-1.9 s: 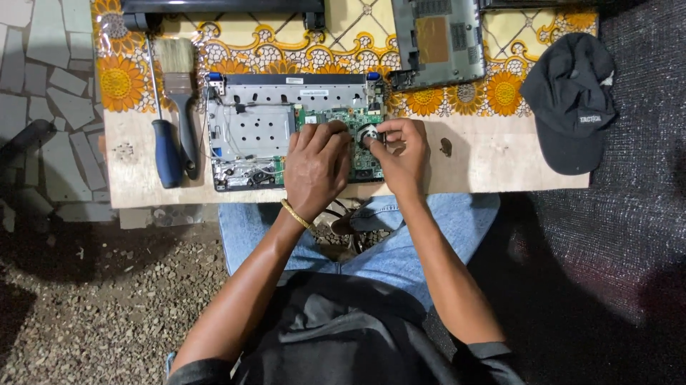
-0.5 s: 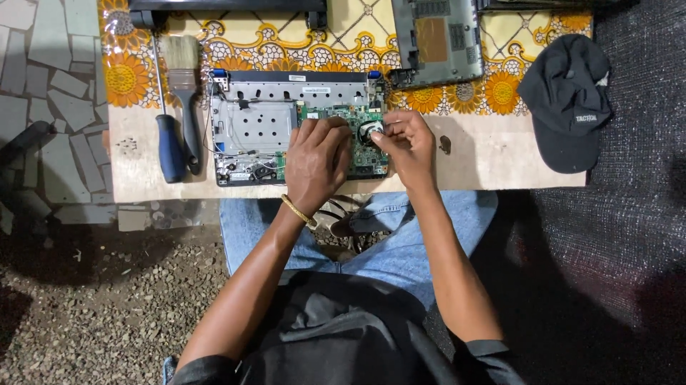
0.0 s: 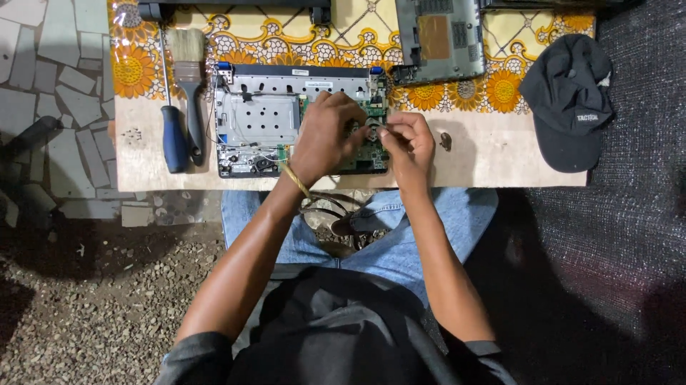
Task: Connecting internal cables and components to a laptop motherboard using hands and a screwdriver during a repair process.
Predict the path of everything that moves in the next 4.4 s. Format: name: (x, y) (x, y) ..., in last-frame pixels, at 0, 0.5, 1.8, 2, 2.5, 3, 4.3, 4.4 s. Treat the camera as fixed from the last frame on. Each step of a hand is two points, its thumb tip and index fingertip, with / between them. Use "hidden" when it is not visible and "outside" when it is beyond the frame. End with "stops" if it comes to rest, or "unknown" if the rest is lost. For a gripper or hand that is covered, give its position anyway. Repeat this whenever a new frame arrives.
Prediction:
left hand: (370, 126)/(363, 124) (362, 126)/(374, 113) (363, 126)/(372, 106) (358, 120)/(369, 116) (362, 123)/(363, 123) (357, 124)/(363, 134) (347, 132)/(357, 127) (349, 135)/(357, 129)
right hand: (381, 128)/(389, 120) (377, 132)/(379, 129) (368, 121)/(380, 110) (374, 122)/(381, 109) (376, 130)/(382, 128) (381, 126)/(381, 127) (376, 132)/(381, 128) (376, 131)/(383, 121)

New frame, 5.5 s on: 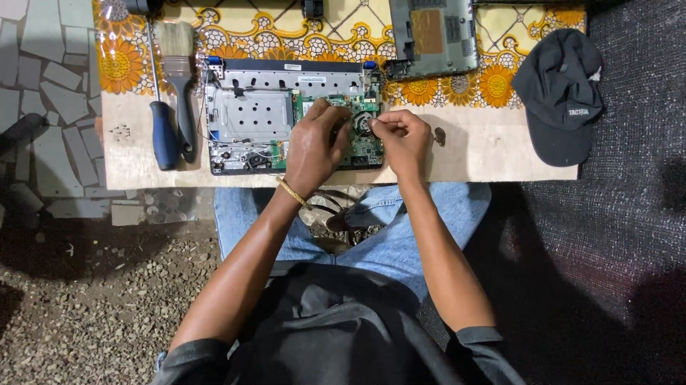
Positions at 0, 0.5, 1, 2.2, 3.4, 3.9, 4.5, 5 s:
left hand: (347, 126)/(351, 118) (345, 127)/(350, 121) (339, 121)/(348, 116) (336, 125)/(346, 108) (334, 129)/(345, 117) (337, 127)/(346, 115) (246, 138)/(257, 116) (239, 230)/(220, 206)
right hand: (376, 124)/(380, 121) (375, 126)/(375, 116) (374, 127)/(383, 116) (362, 117)/(377, 117) (360, 114)/(378, 113) (358, 107)/(373, 107) (372, 118)/(379, 109) (369, 119)/(377, 108)

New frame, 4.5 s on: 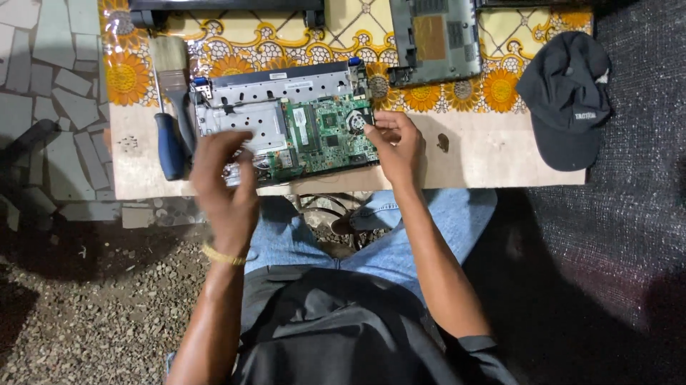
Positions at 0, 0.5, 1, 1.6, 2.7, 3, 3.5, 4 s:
open laptop chassis with green motherboard: (286, 123) (285, 124) (283, 129) (301, 136) (302, 133) (306, 131) stops
left hand: (241, 149)/(252, 128) (236, 238)/(218, 215) (215, 217)/(196, 188) (226, 210)/(209, 182) (248, 196)/(246, 183) (260, 183)/(263, 166) (257, 183)/(265, 168) (220, 183)/(224, 178)
right hand: (369, 126)/(377, 117) (367, 126)/(375, 115) (368, 149)/(368, 140) (382, 175)/(387, 158) (380, 176)/(388, 157) (383, 174)/(390, 158) (385, 170)/(392, 156) (434, 120)/(431, 114)

